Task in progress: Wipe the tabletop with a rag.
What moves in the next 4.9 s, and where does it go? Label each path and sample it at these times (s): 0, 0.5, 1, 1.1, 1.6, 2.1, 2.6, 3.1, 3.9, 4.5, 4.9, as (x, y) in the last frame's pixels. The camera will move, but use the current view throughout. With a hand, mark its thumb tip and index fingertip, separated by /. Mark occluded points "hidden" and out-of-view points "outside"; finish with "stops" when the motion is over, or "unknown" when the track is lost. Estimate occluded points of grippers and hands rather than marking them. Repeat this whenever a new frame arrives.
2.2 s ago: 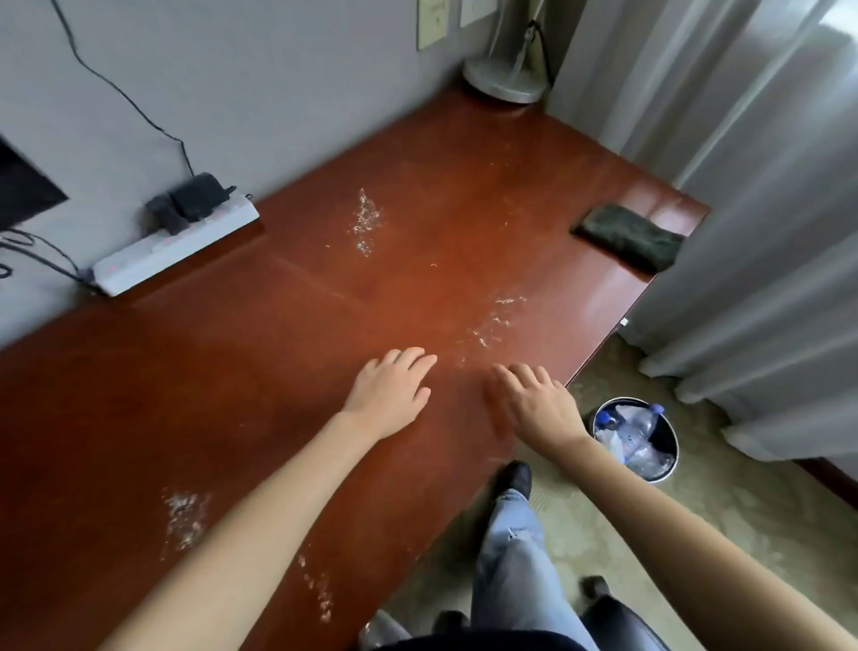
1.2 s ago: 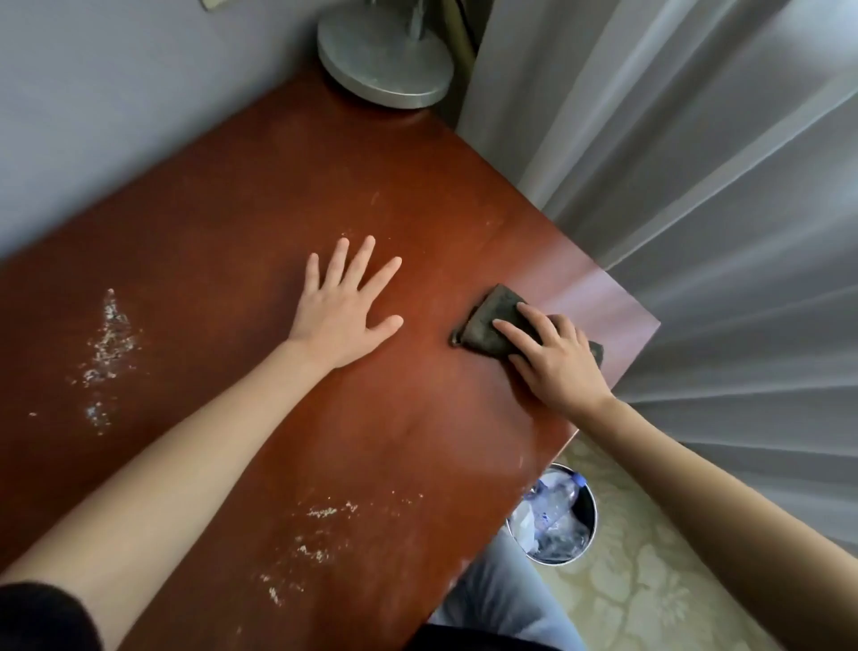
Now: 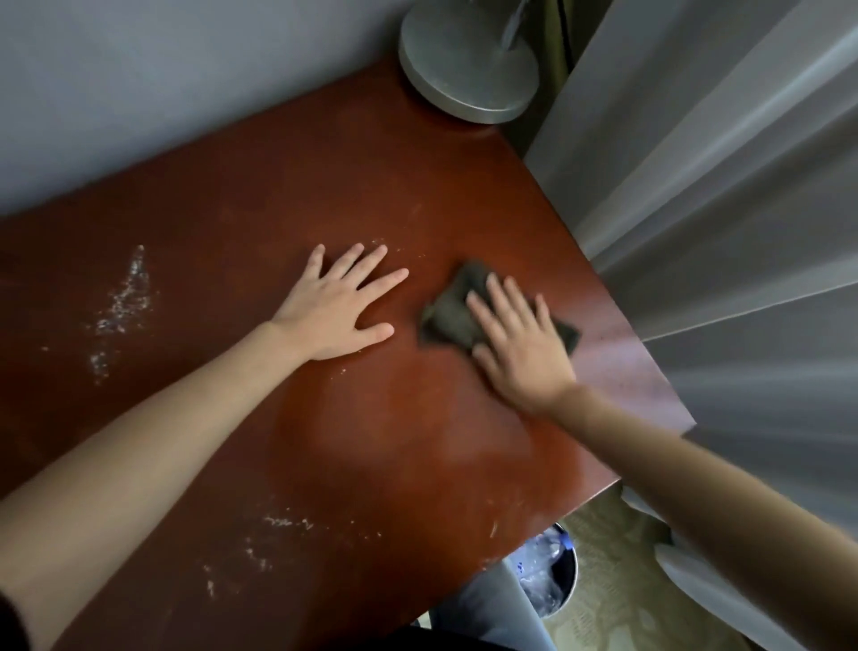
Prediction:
dark green rag: (493, 319) (515, 193) (436, 179) (402, 156) (367, 126) (364, 124) (403, 221) (399, 142) (293, 204) (268, 278) (134, 180)
left hand: (393, 325)/(405, 263) (288, 296)/(304, 236) (291, 296)/(306, 231) (290, 297)/(306, 233) (262, 282)/(282, 225) (264, 278)/(286, 228) (260, 278)/(278, 237) (243, 279)/(254, 226) (217, 365)/(245, 314) (67, 322)/(80, 276) (36, 352)/(46, 294)
right hand: (474, 346)/(473, 298) (493, 197)/(519, 165) (415, 190)/(417, 156) (385, 169)/(379, 140) (364, 144)/(349, 119) (358, 140)/(342, 107) (408, 246)/(370, 235) (388, 165)/(378, 126) (292, 230)/(267, 211) (274, 311)/(237, 295) (121, 198)/(103, 174)

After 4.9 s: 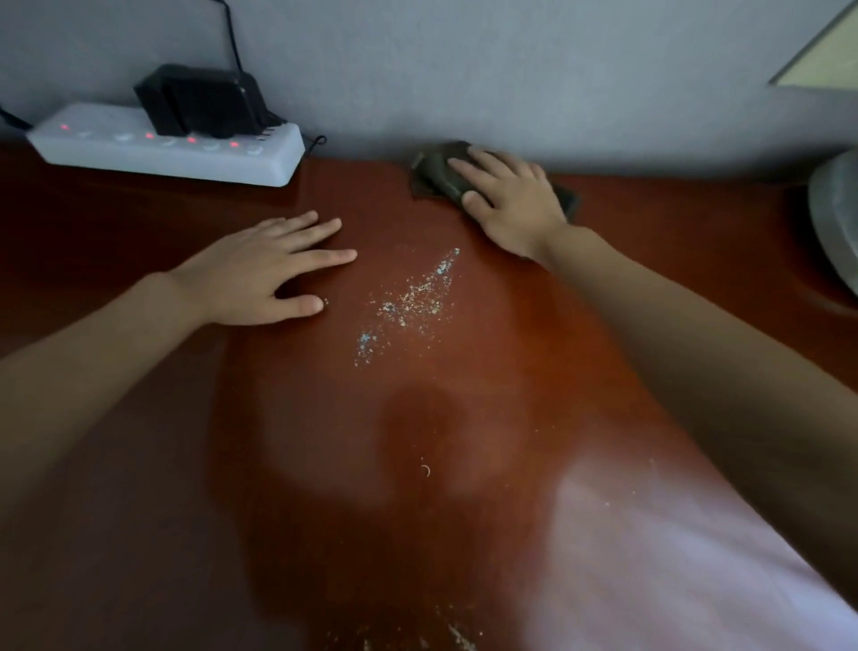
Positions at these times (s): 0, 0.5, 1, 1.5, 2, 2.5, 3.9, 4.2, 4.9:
dark green rag: (487, 183) (499, 226) (450, 324) (561, 333) (529, 606) (721, 441) outside outside outside
left hand: (326, 303)/(356, 248) (321, 305)/(353, 251) (323, 297)/(356, 252) (373, 341)/(398, 283) (408, 457)/(467, 415) (410, 467)/(463, 412) (425, 477)/(465, 408) (425, 488)/(464, 412) outside
right hand: (462, 191)/(453, 160) (484, 249)/(460, 227) (436, 367)/(397, 343) (548, 360)/(515, 322) (525, 647)/(479, 608) (702, 436)/(710, 386) outside outside/(850, 603) outside

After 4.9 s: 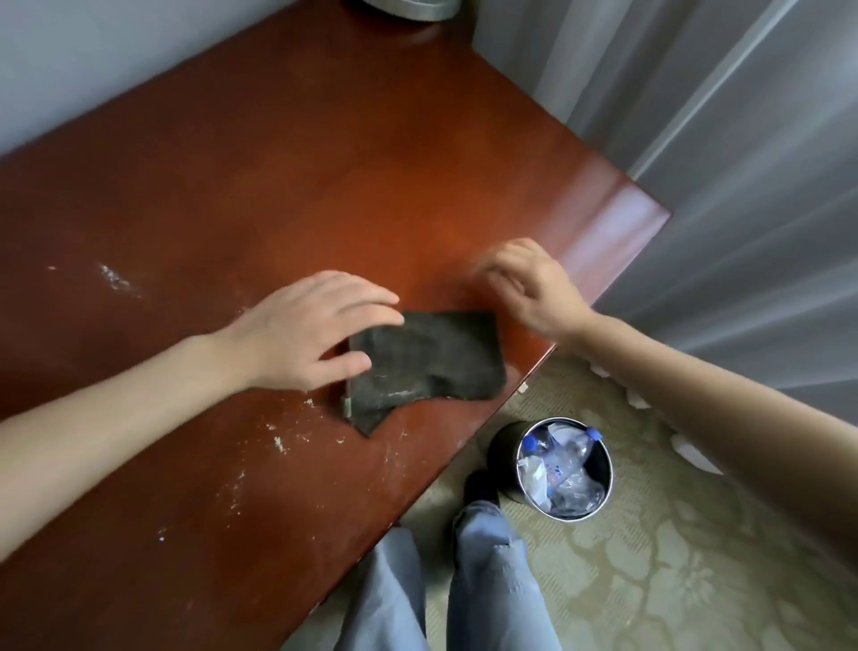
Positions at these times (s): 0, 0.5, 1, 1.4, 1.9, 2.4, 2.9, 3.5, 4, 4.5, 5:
dark green rag: (424, 360) (462, 237) (492, 363) (383, 313) (332, 520) (283, 553) (246, 469) (114, 342) (358, 475) (103, 463) outside
left hand: (374, 352)/(402, 312) (490, 245)/(519, 214) (503, 389)/(543, 375) (400, 335)/(441, 308) (333, 559)/(388, 550) (284, 597)/(346, 583) (254, 494)/(312, 469) (134, 339)/(155, 291) (361, 509)/(408, 466) (121, 483)/(160, 430) (25, 254)/(30, 210)
right hand: (483, 281)/(469, 280) (579, 261)/(560, 228) (578, 262)/(566, 230) (514, 273)/(504, 235) (436, 347)/(424, 308) (417, 342)/(420, 300) (399, 381)/(409, 335) (402, 359)/(400, 317) (410, 336)/(400, 309) (284, 309)/(273, 270) (247, 297)/(250, 261)

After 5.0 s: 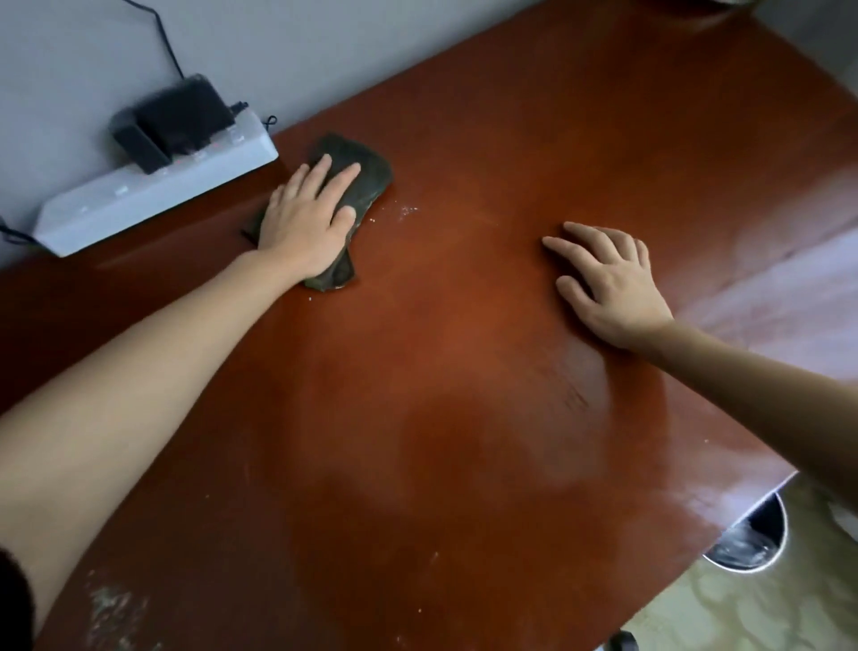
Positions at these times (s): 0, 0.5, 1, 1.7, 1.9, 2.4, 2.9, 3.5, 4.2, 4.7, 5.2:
dark green rag: (322, 208) (326, 282) (348, 181) (304, 345) (259, 260) (504, 452) (598, 368) outside (352, 596) (284, 411) (225, 339)
left hand: (347, 204)/(352, 163) (348, 293)/(363, 245) (385, 181)/(378, 132) (328, 360)/(345, 309) (286, 260)/(284, 214) (510, 479)/(562, 441) (629, 394)/(669, 346) outside (369, 615)/(425, 589) (318, 426)/(346, 372) (256, 343)/(265, 290)
right hand: (560, 274)/(549, 238) (564, 272)/(551, 239) (564, 273)/(549, 240) (573, 299)/(560, 258) (578, 333)/(563, 284) (633, 342)/(620, 292) (738, 332)/(716, 290) (576, 474)/(570, 424) (519, 532)/(520, 477) (500, 434)/(501, 383) (416, 336)/(412, 293)

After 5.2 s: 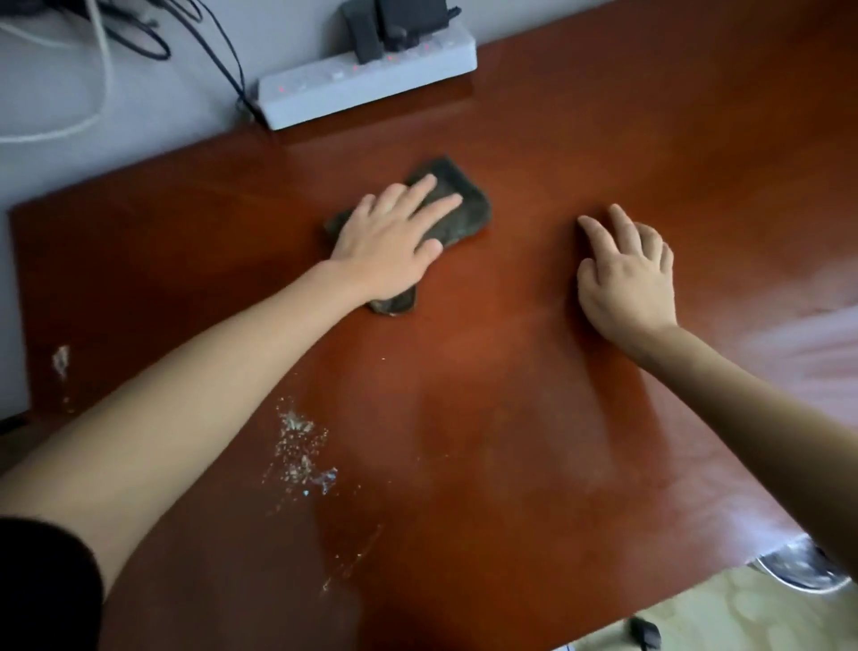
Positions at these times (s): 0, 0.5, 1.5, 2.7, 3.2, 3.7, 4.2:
dark green rag: (409, 228) (164, 241) (98, 301) (152, 531) (110, 414) outside outside
left hand: (436, 237)/(454, 189) (191, 241)/(179, 191) (135, 309)/(139, 246) (162, 569)/(217, 527) (135, 421)/(164, 374) outside/(222, 647) outside
right hand: (590, 257)/(589, 217) (437, 253)/(437, 213) (298, 262)/(295, 216) (377, 367)/(377, 317) (420, 484)/(423, 428) (416, 581)/(425, 522) (411, 626)/(420, 551)

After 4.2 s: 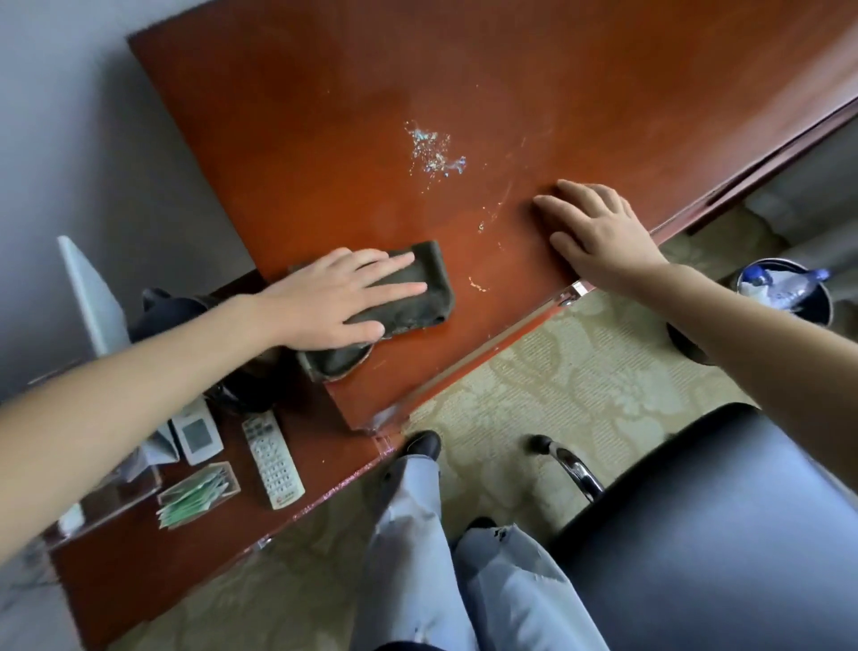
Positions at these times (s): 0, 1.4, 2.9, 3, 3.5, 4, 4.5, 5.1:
dark green rag: (370, 303) (325, 116) (404, 170) (345, 117) (275, 87) (471, 86) (540, 260) (555, 315)
left hand: (386, 324)/(425, 277) (336, 105)/(327, 55) (397, 151)/(425, 117) (337, 99)/(364, 63) (298, 85)/(305, 48) (490, 97)/(506, 40) (537, 269)/(602, 251) (536, 348)/(581, 347)
right hand: (552, 230)/(541, 197) (560, 188)/(551, 164) (468, 180)/(469, 145) (483, 164)/(477, 126) (582, 154)/(586, 128) (621, 170)/(629, 154) (644, 199)/(648, 176) (650, 218)/(646, 189)

